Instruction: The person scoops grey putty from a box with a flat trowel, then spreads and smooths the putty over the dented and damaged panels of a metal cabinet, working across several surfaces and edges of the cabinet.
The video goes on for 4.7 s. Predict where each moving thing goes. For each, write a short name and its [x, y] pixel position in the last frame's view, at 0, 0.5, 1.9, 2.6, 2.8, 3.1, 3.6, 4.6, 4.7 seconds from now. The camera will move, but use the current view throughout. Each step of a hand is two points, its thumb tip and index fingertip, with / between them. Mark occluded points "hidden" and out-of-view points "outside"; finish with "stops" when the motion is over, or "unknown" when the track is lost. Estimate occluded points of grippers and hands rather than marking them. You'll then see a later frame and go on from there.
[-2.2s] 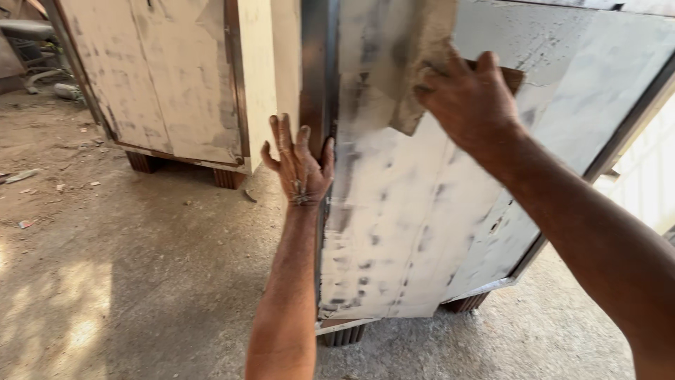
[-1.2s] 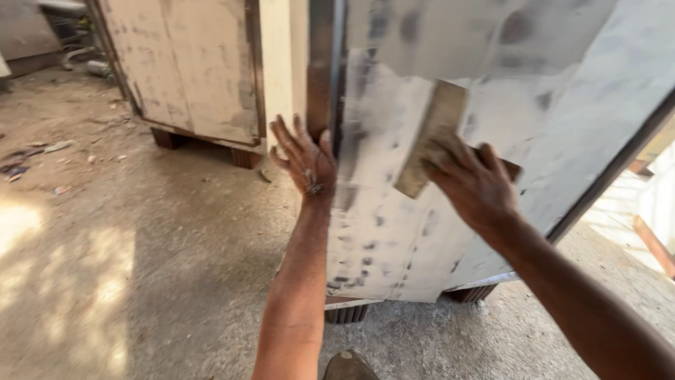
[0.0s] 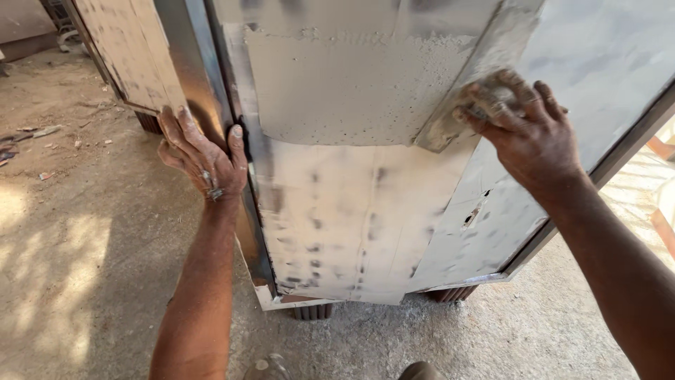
flat metal putty trowel: [480, 74] [586, 164] [379, 15] [522, 123] [456, 180] [362, 152] [364, 181] [520, 151] [542, 168]
left hand: [235, 122]/[179, 101] [234, 124]/[177, 107] [260, 123]/[205, 101] [238, 130]/[194, 105] [243, 128]/[199, 105] [245, 126]/[215, 102] [255, 137]/[229, 114] [231, 134]/[194, 112] [229, 134]/[193, 113]
right hand: [491, 123]/[461, 113] [560, 200]/[556, 168] [396, 74]/[375, 57] [531, 172]/[493, 147] [453, 223]/[441, 187] [349, 197]/[341, 157] [357, 214]/[332, 186] [511, 192]/[489, 183] [521, 201]/[502, 192]

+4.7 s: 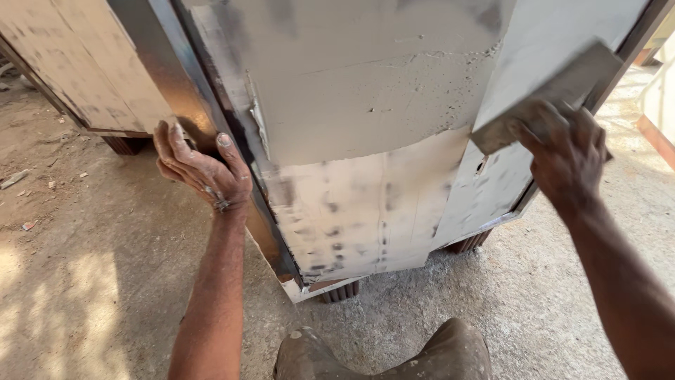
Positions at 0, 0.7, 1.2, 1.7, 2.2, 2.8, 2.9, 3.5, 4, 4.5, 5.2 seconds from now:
flat metal putty trowel: [546, 97] [286, 97] [398, 72] [499, 146] [376, 215] [359, 203] [371, 201] [395, 152] [483, 138] [445, 211] [325, 146]
left hand: [219, 136]/[176, 122] [230, 127]/[196, 113] [221, 131]/[190, 119] [223, 136]/[178, 128] [227, 190]/[189, 191] [264, 202]/[213, 201] [268, 202]/[216, 201] [251, 200]/[218, 193] [234, 215]/[214, 198] [267, 198]/[218, 185] [271, 196]/[206, 178]
right hand: [529, 137]/[509, 132] [336, 152]/[296, 134] [421, 129]/[387, 108] [513, 174]/[481, 173] [374, 252]/[360, 228] [358, 240]/[340, 214] [368, 222]/[344, 207] [401, 181]/[375, 176] [475, 164]/[456, 168] [441, 230]/[423, 219] [354, 189]/[328, 175]

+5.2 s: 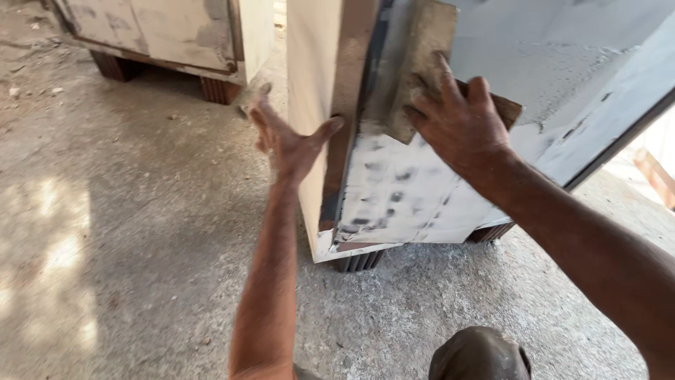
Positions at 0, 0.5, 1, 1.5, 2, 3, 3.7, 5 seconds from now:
flat metal putty trowel: [421, 71] [580, 92] [510, 194] [409, 165] [396, 150] [492, 160] [545, 215] [494, 145]
left hand: [342, 119]/[262, 85] [321, 128]/[250, 83] [327, 131]/[261, 83] [334, 150]/[277, 107] [341, 144]/[281, 97] [319, 155]/[252, 89] [316, 154]/[244, 91] [327, 143]/[243, 103]
right hand: [440, 129]/[415, 106] [570, 134]/[552, 124] [488, 221]/[489, 198] [383, 187]/[386, 158] [403, 196]/[386, 178] [490, 187]/[471, 174] [531, 227]/[527, 210] [492, 188]/[478, 172]

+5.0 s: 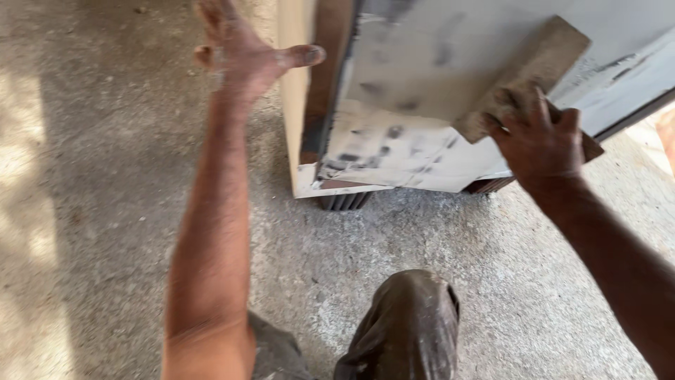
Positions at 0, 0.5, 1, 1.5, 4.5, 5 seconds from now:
flat metal putty trowel: [522, 80] [540, 173] [406, 136] [426, 142] [378, 103] [371, 101]
left hand: [317, 54]/outside [307, 53]/outside [329, 70]/outside [337, 60]/outside unknown
right hand: [506, 134]/[494, 113] [525, 200]/[519, 174] [375, 154]/[374, 132] [423, 182]/[407, 159] [376, 157]/[371, 140] [373, 145]/[367, 130]

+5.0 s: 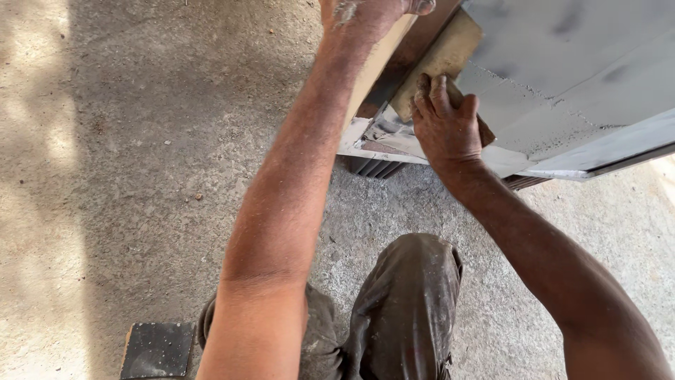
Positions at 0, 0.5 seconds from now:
flat metal putty trowel: [437, 65] [545, 125]
right hand: [426, 114]/[424, 97] [523, 173]/[515, 150]

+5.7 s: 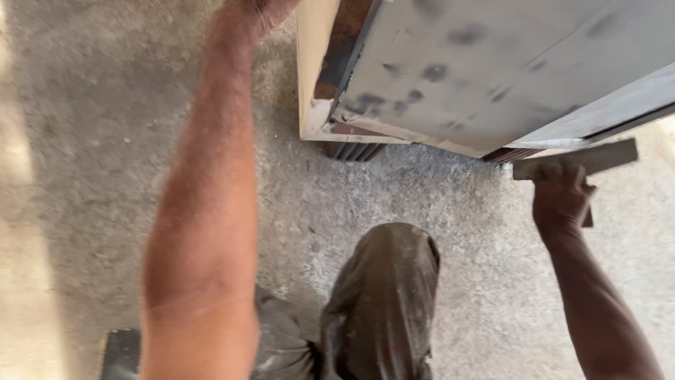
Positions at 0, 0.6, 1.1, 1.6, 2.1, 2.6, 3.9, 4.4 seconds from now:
flat metal putty trowel: [575, 160] [543, 187] [518, 190] [474, 200] [466, 174] [437, 152] [462, 162] [409, 145]
right hand: [537, 184]/[537, 171] [511, 197]/[526, 166] [513, 208]/[510, 188] [451, 201]/[472, 193] [444, 164]/[469, 173] [399, 136]/[430, 146] [436, 164]/[470, 155] [384, 146]/[406, 128]

